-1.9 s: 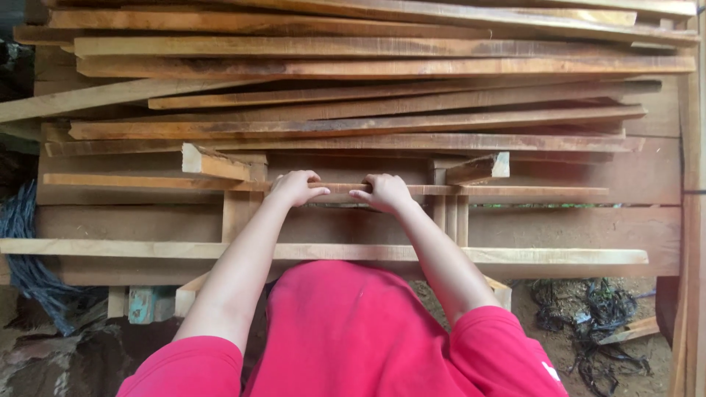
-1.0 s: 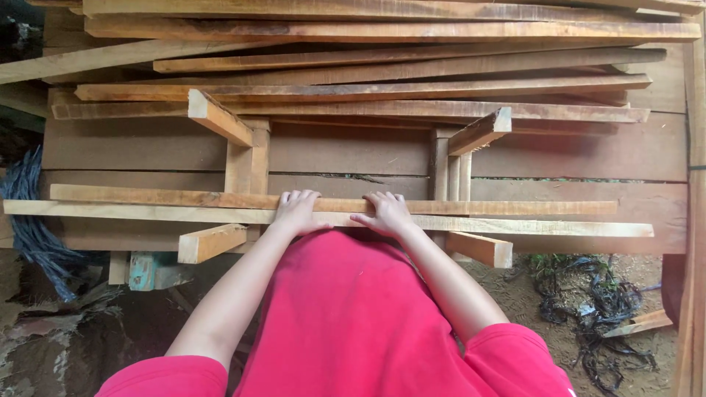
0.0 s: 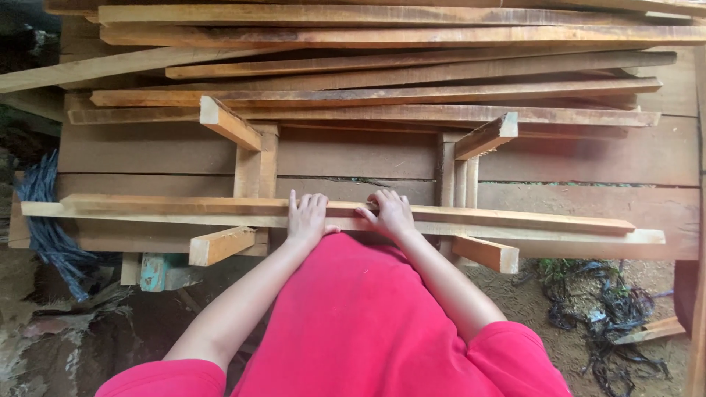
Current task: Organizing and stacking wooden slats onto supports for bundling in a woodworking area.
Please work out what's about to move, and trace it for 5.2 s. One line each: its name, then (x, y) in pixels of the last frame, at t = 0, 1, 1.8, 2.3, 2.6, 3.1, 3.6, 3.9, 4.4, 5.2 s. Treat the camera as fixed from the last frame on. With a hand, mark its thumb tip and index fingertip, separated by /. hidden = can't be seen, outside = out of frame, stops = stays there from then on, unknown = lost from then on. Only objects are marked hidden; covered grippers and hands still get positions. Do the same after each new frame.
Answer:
left hand: (334, 229)/(324, 203) (327, 232)/(320, 196) (326, 223)/(321, 198) (328, 217)/(324, 199) (329, 214)/(324, 204) (373, 24)/(360, 32) outside outside outside (327, 1)/outside
right hand: (360, 212)/(371, 202) (356, 214)/(365, 204) (356, 217)/(363, 199) (356, 214)/(365, 204) (357, 199)/(362, 201) outside outside outside outside (407, 0)/outside

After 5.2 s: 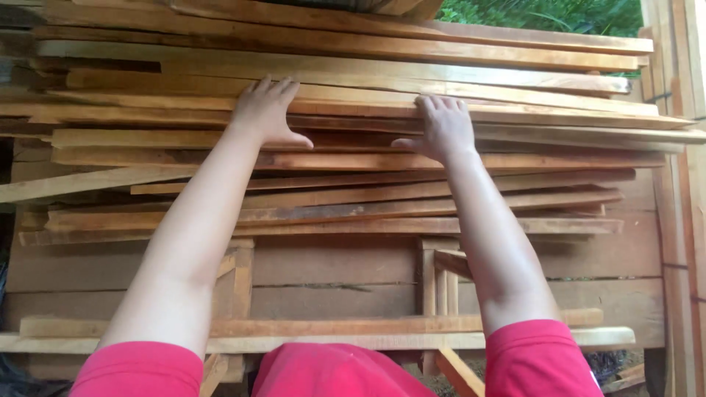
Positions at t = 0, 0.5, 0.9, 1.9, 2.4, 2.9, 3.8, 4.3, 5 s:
brown slat with pointed ends: hidden hidden hidden (370, 223) (331, 234) (338, 320) (331, 287) (331, 325) (323, 324)
long orange slat: (353, 109) (343, 170) (342, 176) (317, 231) (323, 221) stops
left hand: (314, 148)/(298, 76) (309, 206)/(300, 173) (311, 215)/(301, 186) (300, 223)/(292, 195) (300, 231)/(285, 183) (278, 316)/(268, 290) (321, 288)/(311, 258) (328, 353)/(312, 295) (314, 355)/(306, 303)
right hand: (394, 143)/(424, 98) (399, 215)/(411, 186) (398, 210)/(417, 185) (394, 229)/(403, 208) (384, 244)/(395, 222) (390, 314)/(408, 290) (361, 291)/(374, 266) (359, 312)/(372, 299) (362, 320)/(374, 306)

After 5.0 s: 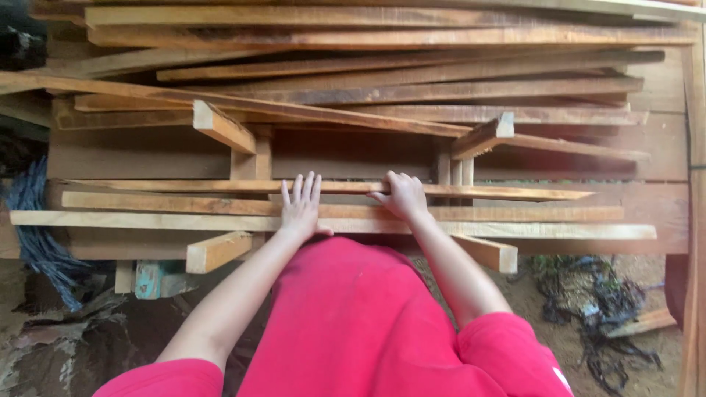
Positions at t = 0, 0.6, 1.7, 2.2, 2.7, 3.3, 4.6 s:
long orange slat: (335, 117) (335, 117) (335, 117) (335, 117) (339, 125) (362, 95) (349, 216)
left hand: (327, 234)/(319, 180) (328, 232)/(319, 184) (325, 231)/(318, 186) (333, 228)/(318, 189) (303, 127)/(301, 106) (283, 105)/(286, 93) (308, 226)/(309, 207)
right hand: (374, 198)/(385, 185) (369, 196)/(381, 189) (360, 205)/(380, 196) (368, 190)/(380, 178) (410, 141)/(407, 122) (446, 112)/(452, 95) (404, 227)/(407, 208)

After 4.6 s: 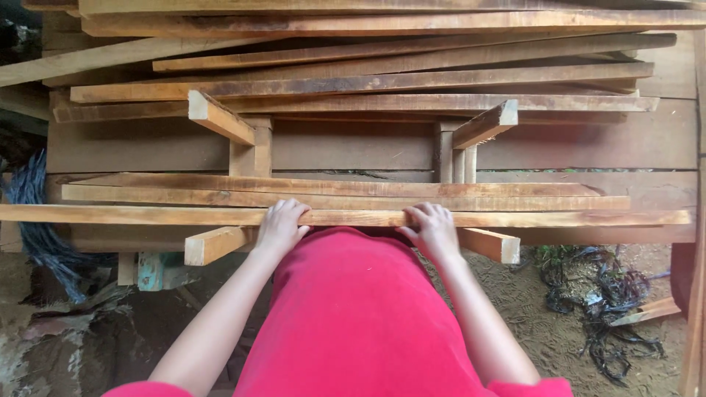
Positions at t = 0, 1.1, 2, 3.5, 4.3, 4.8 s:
long pale cream slat: hidden hidden hidden outside outside (362, 113)
left hand: (306, 229)/(307, 210) (314, 233)/(307, 218) (308, 232)/(312, 211) (338, 111)/(326, 107) (318, 1)/outside (299, 127)/(296, 114)
right hand: (403, 230)/(405, 211) (397, 235)/(408, 220) (391, 233)/(388, 213) (404, 88)/(415, 79) (432, 3)/outside (452, 133)/(454, 113)

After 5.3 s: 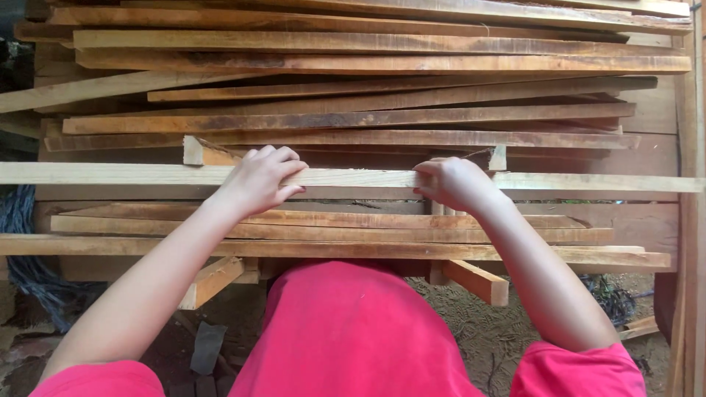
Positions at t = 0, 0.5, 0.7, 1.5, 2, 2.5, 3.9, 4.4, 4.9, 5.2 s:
long pale cream slat: (351, 178) (338, 185) (330, 183) (330, 203) (336, 213) (340, 224) stops
left hand: (300, 191)/(302, 169) (307, 192)/(306, 180) (309, 191)/(307, 179) (329, 226)/(311, 198) (326, 223)/(309, 207) (321, 230)/(317, 215) (333, 216)/(320, 203) (336, 178)/(330, 179) outside outside
right hand: (421, 195)/(421, 177) (397, 196)/(400, 189) (395, 195)/(398, 186) (368, 204)/(382, 200) (375, 220)/(386, 205) (377, 231)/(381, 217) (371, 215)/(379, 204) (378, 164)/(383, 165) outside outside

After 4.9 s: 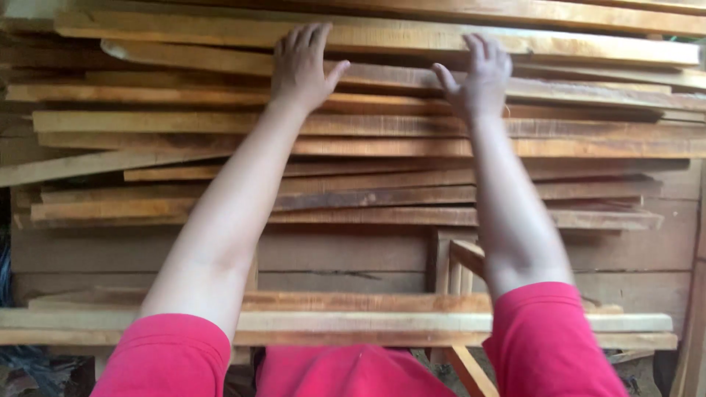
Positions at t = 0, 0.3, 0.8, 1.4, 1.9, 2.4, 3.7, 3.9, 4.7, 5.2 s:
thick yellow slat: (381, 37) (385, 39) (374, 236) (337, 258) (348, 248) (351, 257) (353, 288) stops
left hand: (346, 62)/(327, 25) (319, 48)/(315, 21) (286, 248)/(284, 219) (302, 272)/(301, 247) (306, 258)/(308, 240) (334, 263)/(320, 248) (341, 304)/(326, 277) (339, 306)/(326, 277) (341, 309)/(327, 281) (344, 305)/(329, 284)
right hand: (435, 66)/(463, 37) (449, 58)/(461, 40) (459, 259)/(466, 229) (430, 279)/(429, 255) (401, 258)/(405, 251) (379, 262)/(388, 253) (369, 299)/(383, 283) (367, 300)/(382, 283) (373, 302)/(383, 286) (373, 302)/(383, 291)

